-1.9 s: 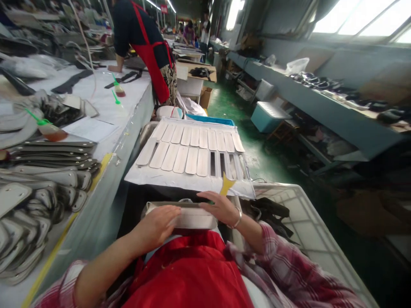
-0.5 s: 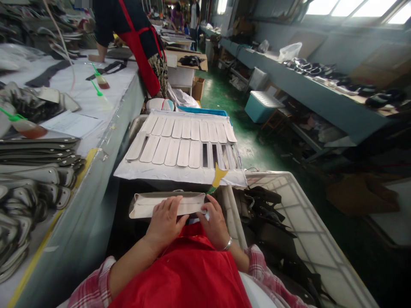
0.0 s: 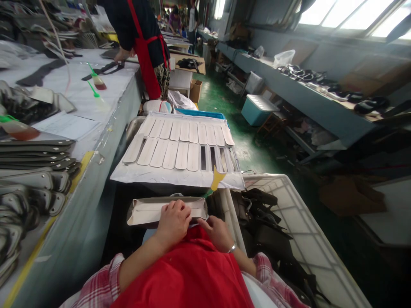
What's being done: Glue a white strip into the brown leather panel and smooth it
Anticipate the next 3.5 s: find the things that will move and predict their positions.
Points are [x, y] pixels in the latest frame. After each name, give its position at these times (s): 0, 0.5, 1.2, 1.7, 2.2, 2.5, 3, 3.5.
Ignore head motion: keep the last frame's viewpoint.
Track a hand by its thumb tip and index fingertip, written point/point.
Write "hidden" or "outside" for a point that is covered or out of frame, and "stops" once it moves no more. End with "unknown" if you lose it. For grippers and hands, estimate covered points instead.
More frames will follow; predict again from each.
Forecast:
brown leather panel with white strip: [167, 210] [166, 207] [167, 199] [164, 198] [162, 197] stops
left hand: [189, 215]/[188, 216] [188, 210]/[187, 212] [171, 205]/[170, 208] [169, 204]/[169, 205] [150, 208]/[151, 203] [136, 205]/[136, 209] [135, 204]/[133, 209] [128, 207]/[125, 209]
right hand: [199, 219]/[206, 226] [195, 212]/[193, 224] unknown

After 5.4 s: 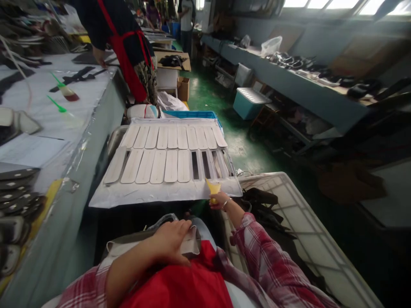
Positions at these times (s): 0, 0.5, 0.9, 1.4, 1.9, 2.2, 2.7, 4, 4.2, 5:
brown leather panel with white strip: [151, 248] [162, 247] [162, 246] [161, 245] [161, 245] [160, 243] [160, 244] [161, 248] stops
yellow plastic scraper: hidden [215, 185] [208, 231] [202, 224] [200, 223] [201, 222] [199, 222] [205, 224] [204, 223] [205, 227]
left hand: [188, 264]/[192, 223] [190, 249]/[199, 232] [194, 231]/[199, 230] [188, 207]/[189, 226] [179, 198]/[187, 205] [180, 194]/[195, 208] [184, 196]/[198, 214] [192, 211]/[195, 224] [192, 211]/[195, 224] [192, 212]/[193, 227]

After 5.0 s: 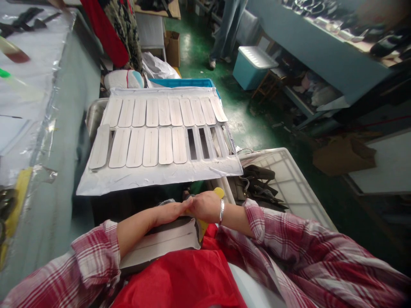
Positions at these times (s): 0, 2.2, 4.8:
brown leather panel with white strip: [159, 241] hidden [147, 249]
yellow plastic scraper: [207, 212] [205, 203] hidden

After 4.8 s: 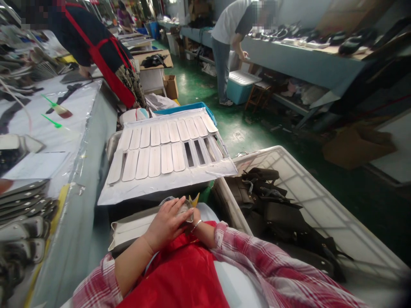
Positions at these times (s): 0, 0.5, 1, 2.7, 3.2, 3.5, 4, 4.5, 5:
yellow plastic scraper: hidden hidden [203, 234] hidden [189, 214] [188, 215] [190, 214] [200, 220] [192, 231]
left hand: [184, 224]/[193, 211] [185, 225]/[193, 211] [184, 225]/[192, 211] [176, 212]/[184, 199] [176, 210]/[185, 197] [191, 225]/[181, 194] [187, 206]/[182, 194] [179, 205]/[176, 196] [178, 202]/[177, 193]

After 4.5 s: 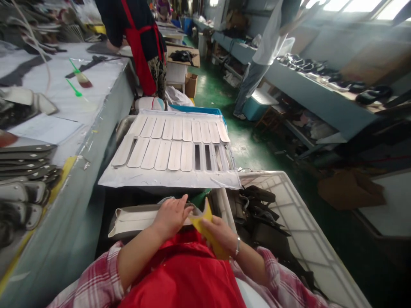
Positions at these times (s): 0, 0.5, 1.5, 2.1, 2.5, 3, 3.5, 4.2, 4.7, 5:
brown leather panel with white strip: [149, 220] [148, 220] [160, 216] [153, 227] [151, 225] [154, 220] [149, 225] [147, 220] [151, 216] [148, 214]
yellow plastic scraper: [207, 228] [199, 237] [206, 226] [231, 228] [204, 242] [199, 228] [194, 217] [134, 194] [120, 200] [120, 198]
left hand: [188, 207]/[186, 196] [189, 204]/[188, 194] [206, 204]/[202, 195] [186, 203]/[185, 193] [185, 208]/[185, 196] [197, 209]/[191, 200] [107, 225]/[112, 209] [95, 211]/[124, 205] [100, 217]/[126, 210] [95, 220]/[122, 210]
right hand: [204, 217]/[204, 224] [196, 232]/[198, 231] [203, 226]/[201, 228] [228, 225]/[226, 228] [201, 241]/[199, 240] [193, 229]/[195, 233] [192, 207]/[198, 212] [120, 185]/[134, 187] [97, 202]/[115, 197] [97, 201]/[115, 196]

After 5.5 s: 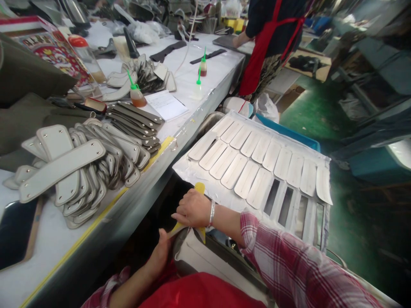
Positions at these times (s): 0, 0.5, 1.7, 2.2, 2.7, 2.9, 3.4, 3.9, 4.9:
yellow plastic scraper: [194, 217] [195, 219] [196, 221] [196, 223] [199, 229] [201, 232] [202, 233] [204, 236] [210, 236]
left hand: [163, 226]/[188, 231] [172, 226]/[181, 231] unknown
right hand: [172, 218]/[184, 215] [170, 216]/[184, 217] [169, 218]/[183, 218] [172, 215]/[186, 219] [178, 212]/[189, 221] [181, 213]/[191, 221] [181, 217]/[188, 221] [185, 218]/[195, 226] [186, 218]/[197, 224]

